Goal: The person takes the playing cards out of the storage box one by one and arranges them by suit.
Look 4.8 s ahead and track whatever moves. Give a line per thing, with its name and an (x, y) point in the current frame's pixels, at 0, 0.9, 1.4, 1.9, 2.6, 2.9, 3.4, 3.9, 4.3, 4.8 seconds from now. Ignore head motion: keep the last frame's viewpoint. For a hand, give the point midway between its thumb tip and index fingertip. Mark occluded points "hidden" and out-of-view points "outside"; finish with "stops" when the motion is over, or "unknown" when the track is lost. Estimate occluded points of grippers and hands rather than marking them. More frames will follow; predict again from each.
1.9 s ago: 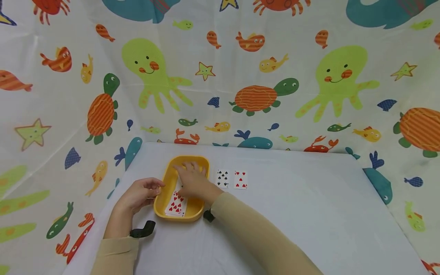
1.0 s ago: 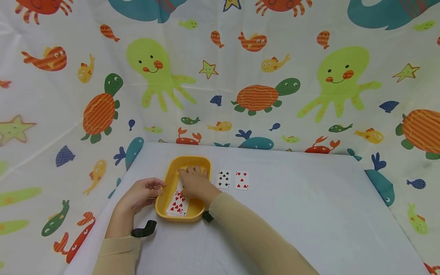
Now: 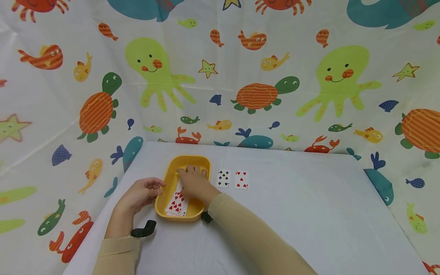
two of clubs playing card: hidden (182, 181) (181, 179) (180, 179) (181, 177) (182, 176) (189, 175) (200, 174) (211, 174) (221, 175)
right hand: (174, 183) (172, 179) (171, 178) (169, 178) (170, 177) (172, 176) (180, 174) (190, 174) (201, 174) (212, 174)

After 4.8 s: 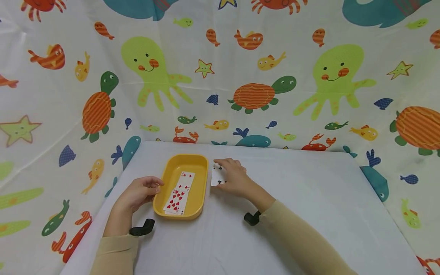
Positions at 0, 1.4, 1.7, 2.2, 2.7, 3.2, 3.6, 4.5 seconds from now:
two of clubs playing card: (219, 175) (250, 178) (253, 178) (256, 178) stops
right hand: (210, 174) (243, 177) (247, 177) (249, 178) (248, 175) (241, 173) (233, 174) (211, 176)

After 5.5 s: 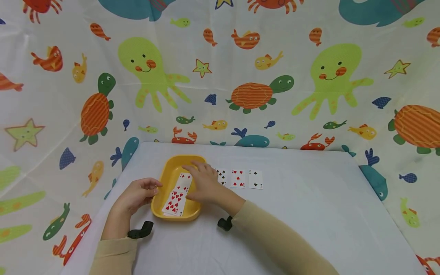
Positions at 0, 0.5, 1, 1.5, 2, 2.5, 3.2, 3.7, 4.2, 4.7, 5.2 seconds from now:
right hand: (179, 182) (169, 182) (168, 178) (169, 182) (170, 185) (172, 186) (171, 185) (169, 184) (165, 182) (166, 179) (172, 179)

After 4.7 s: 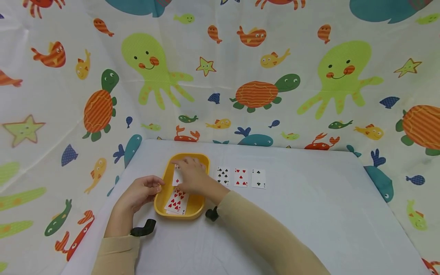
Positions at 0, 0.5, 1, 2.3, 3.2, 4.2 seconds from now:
four of diamonds playing card: (180, 176) (185, 175) (191, 176) (220, 177) (243, 179) (266, 180)
right hand: (168, 175) (174, 175) (181, 176) (210, 176) (234, 178) (259, 179)

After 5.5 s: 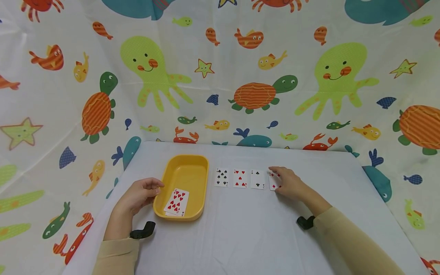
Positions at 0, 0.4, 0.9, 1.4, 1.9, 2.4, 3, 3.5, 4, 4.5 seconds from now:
right hand: (268, 179) (268, 179) (265, 176) (252, 174) (231, 174) (210, 178) (188, 189) (171, 200) (165, 203) (163, 208)

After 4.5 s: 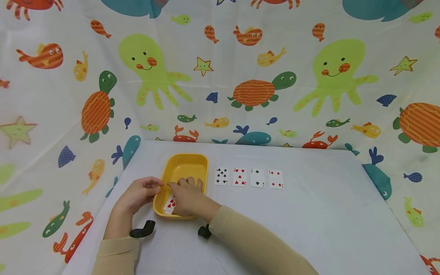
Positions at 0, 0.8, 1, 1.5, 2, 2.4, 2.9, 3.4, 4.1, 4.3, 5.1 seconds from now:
nine of hearts playing card: (175, 201) (175, 201) (175, 201) (175, 200) (173, 198) (171, 196) (173, 194) (177, 192) (189, 190) (196, 189) (221, 188)
right hand: (163, 201) (165, 201) (165, 200) (165, 200) (164, 197) (163, 195) (163, 194) (169, 193) (181, 190) (187, 189) (215, 188)

